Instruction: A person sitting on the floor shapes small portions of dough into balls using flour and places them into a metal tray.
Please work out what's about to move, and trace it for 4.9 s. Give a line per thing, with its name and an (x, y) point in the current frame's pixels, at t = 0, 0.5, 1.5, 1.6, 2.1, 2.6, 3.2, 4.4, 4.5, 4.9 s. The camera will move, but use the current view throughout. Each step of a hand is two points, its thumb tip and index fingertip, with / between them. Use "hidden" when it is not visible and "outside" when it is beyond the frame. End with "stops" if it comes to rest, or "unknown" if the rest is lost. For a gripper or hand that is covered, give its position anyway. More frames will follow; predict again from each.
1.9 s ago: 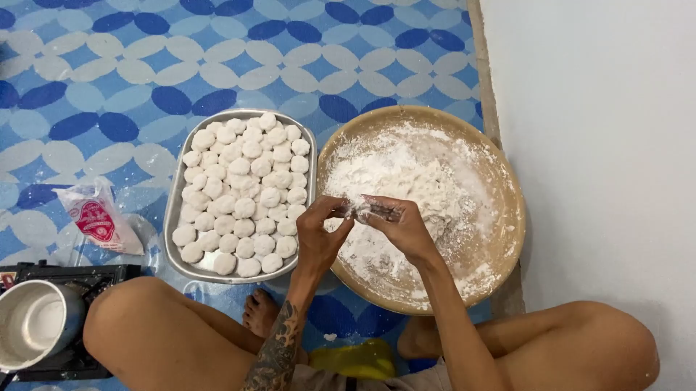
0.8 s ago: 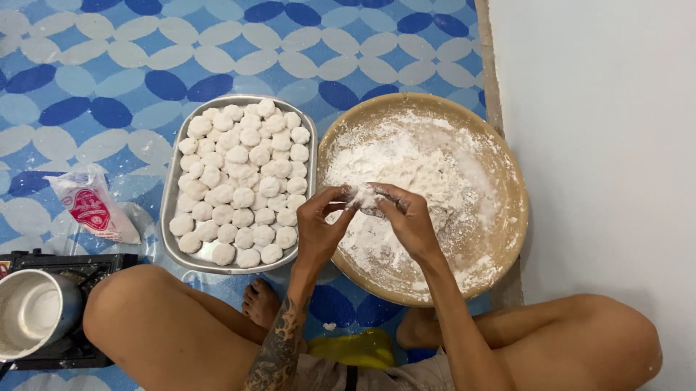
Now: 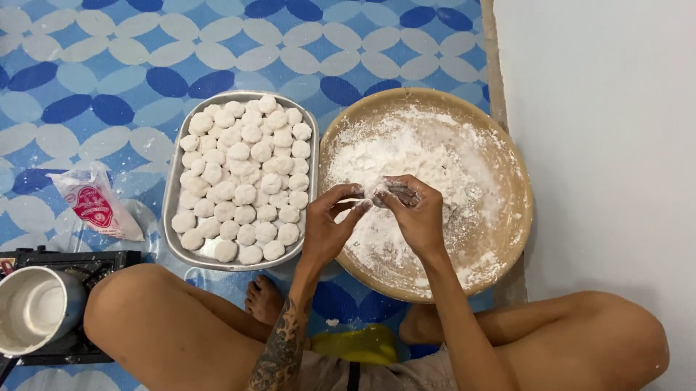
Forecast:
left hand: (370, 205)/(363, 192) (364, 200)/(366, 188) (370, 197)/(368, 186) (364, 190)/(364, 181) (374, 197)/(362, 181) (371, 208)/(364, 183) (375, 212)/(369, 185) (346, 194)/(348, 183) (349, 199)/(351, 190) (353, 197)/(348, 185)
right hand: (380, 197)/(382, 184) (377, 202)/(382, 183) (385, 186)/(383, 182) (382, 187)/(377, 182) (383, 199)/(379, 186) (384, 197)/(378, 187) (385, 191)/(383, 183) (367, 198)/(368, 184) stops

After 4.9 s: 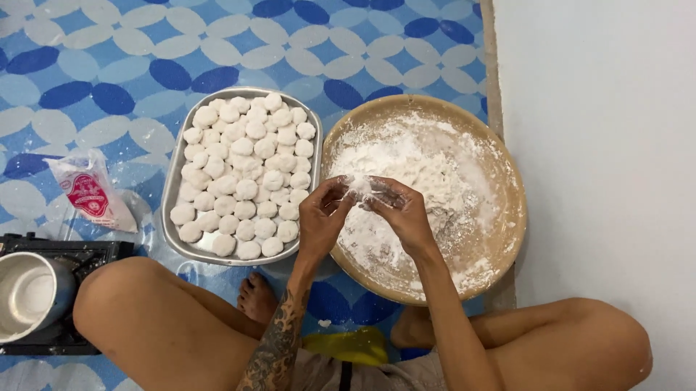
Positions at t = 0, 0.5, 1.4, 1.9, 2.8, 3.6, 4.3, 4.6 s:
small dough ball: (360, 187) (361, 189) (365, 190) (368, 188) (370, 184) (367, 192) (362, 190) (382, 177)
left hand: (353, 196)/(347, 184) (355, 193)/(355, 185) (357, 197)/(354, 184) (363, 197)/(353, 191) (362, 193)/(358, 185) (361, 202)/(356, 190) (355, 193)/(354, 187) (341, 185)/(325, 172)
right hand: (364, 202)/(369, 185) (363, 207)/(368, 188) (370, 198)/(376, 185) (373, 197)/(383, 181) (375, 195)/(385, 182) (374, 196)/(381, 188) (367, 198)/(373, 185) (381, 182)/(386, 169)

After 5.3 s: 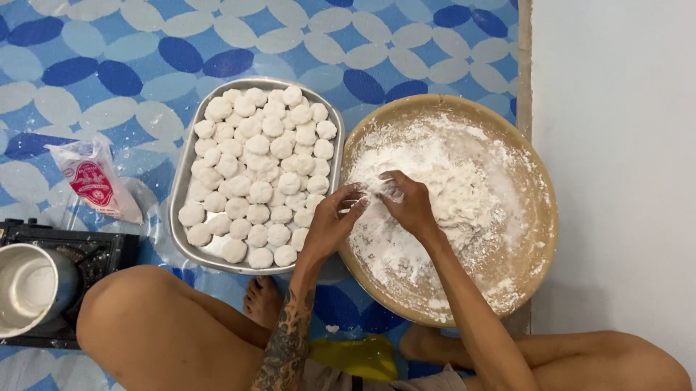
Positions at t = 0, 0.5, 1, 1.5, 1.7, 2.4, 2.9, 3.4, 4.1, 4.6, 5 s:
small dough ball: (375, 187) (374, 187) (381, 193) (386, 196) (387, 196) (388, 197) (385, 197) (396, 207) (396, 209) (387, 200) (389, 204)
left hand: (367, 204)/(361, 188) (360, 206)/(353, 190) (380, 202)/(372, 190) (378, 201)/(375, 191) (382, 205)/(375, 188) (381, 208)/(373, 199) (380, 209)/(374, 196) (384, 213)/(383, 197) (384, 213)/(385, 203) (377, 207)/(375, 194) (384, 216)/(375, 200)
right hand: (378, 197)/(379, 179) (381, 197)/(375, 185) (383, 205)/(390, 186) (392, 206)/(396, 191) (395, 205)/(399, 191) (394, 203)/(403, 190) (391, 209)/(397, 196) (398, 220)/(404, 203) (401, 213)/(407, 199) (387, 215)/(397, 196) (389, 215)/(397, 198)

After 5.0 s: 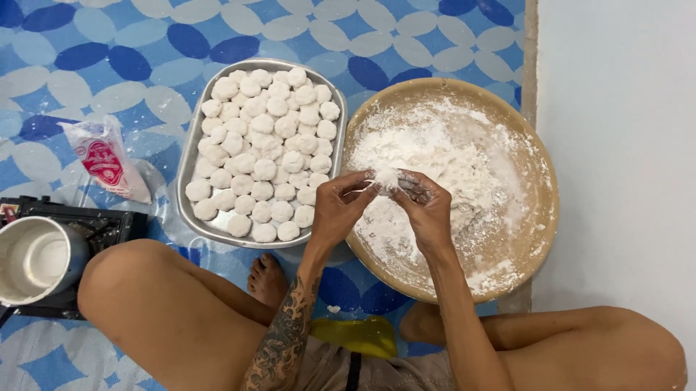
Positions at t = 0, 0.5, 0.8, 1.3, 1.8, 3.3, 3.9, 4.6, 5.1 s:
small dough ball: (386, 179) (379, 176) (380, 178) (372, 175) (370, 171) (315, 179) (316, 185) (306, 193) (306, 193)
left hand: (381, 190)/(373, 175) (371, 187)/(367, 170) (370, 190)/(366, 171) (362, 186)/(358, 177) (360, 179)/(355, 170) (307, 190)/(301, 180) (323, 186)/(319, 176) (420, 226)/(428, 166) (424, 215)/(421, 160)
right hand: (386, 190)/(395, 173) (384, 190)/(389, 174) (386, 184)/(389, 173) (379, 187)/(386, 168) (381, 178)/(386, 164) (323, 188)/(321, 171) (353, 187)/(352, 168) (457, 173)/(466, 165) (460, 159)/(474, 170)

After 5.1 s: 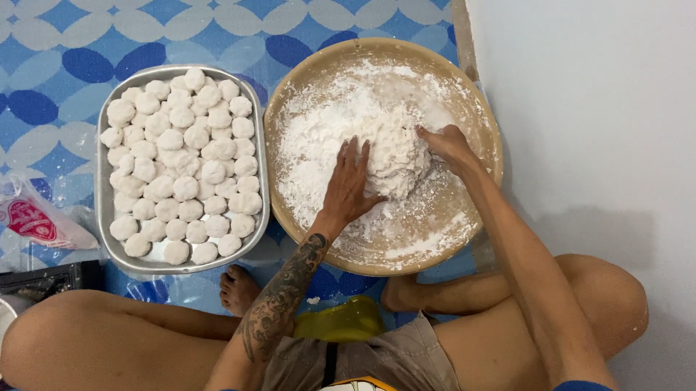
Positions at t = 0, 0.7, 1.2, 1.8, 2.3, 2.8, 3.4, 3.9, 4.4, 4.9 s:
large floury dough lump: (394, 156) (401, 158) (399, 159) (388, 160) (369, 181) (374, 176) (370, 177) stops
left hand: (385, 198)/(368, 143) (390, 201)/(372, 145) (393, 203)/(371, 146) (392, 197)/(365, 148) (368, 206)/(349, 148) (363, 163)/(385, 140) (351, 187)/(366, 171) (358, 204)/(371, 139) (343, 187)/(365, 153) (344, 197)/(373, 140)
right hand: (413, 131)/(435, 138) (420, 119)/(436, 131) (418, 125)/(431, 134) (386, 156)/(410, 129) (366, 201)/(372, 159) (368, 223)/(362, 176) (375, 207)/(393, 149) (374, 202)/(388, 168) (374, 208)/(392, 153) (370, 210)/(386, 163)

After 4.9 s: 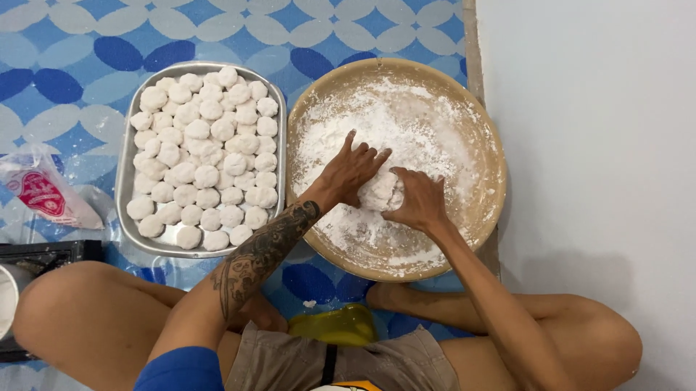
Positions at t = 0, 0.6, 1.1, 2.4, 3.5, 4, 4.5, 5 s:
large floury dough lump: (381, 188) (371, 170) (367, 175) (370, 183) (387, 188) (392, 191) stops
left hand: (351, 203)/(384, 151) (367, 200)/(363, 156) (360, 203)/(355, 161) (365, 210)/(353, 161) (369, 216)/(365, 165) (375, 216)/(370, 168) (375, 214)/(371, 170) (377, 211)/(381, 166)
right hand: (377, 217)/(394, 174) (374, 189)/(380, 147) (380, 193)/(368, 151) (390, 206)/(371, 157) (428, 143)/(424, 139) (413, 178)/(426, 146) (426, 156)/(420, 149) (417, 198)/(411, 173)

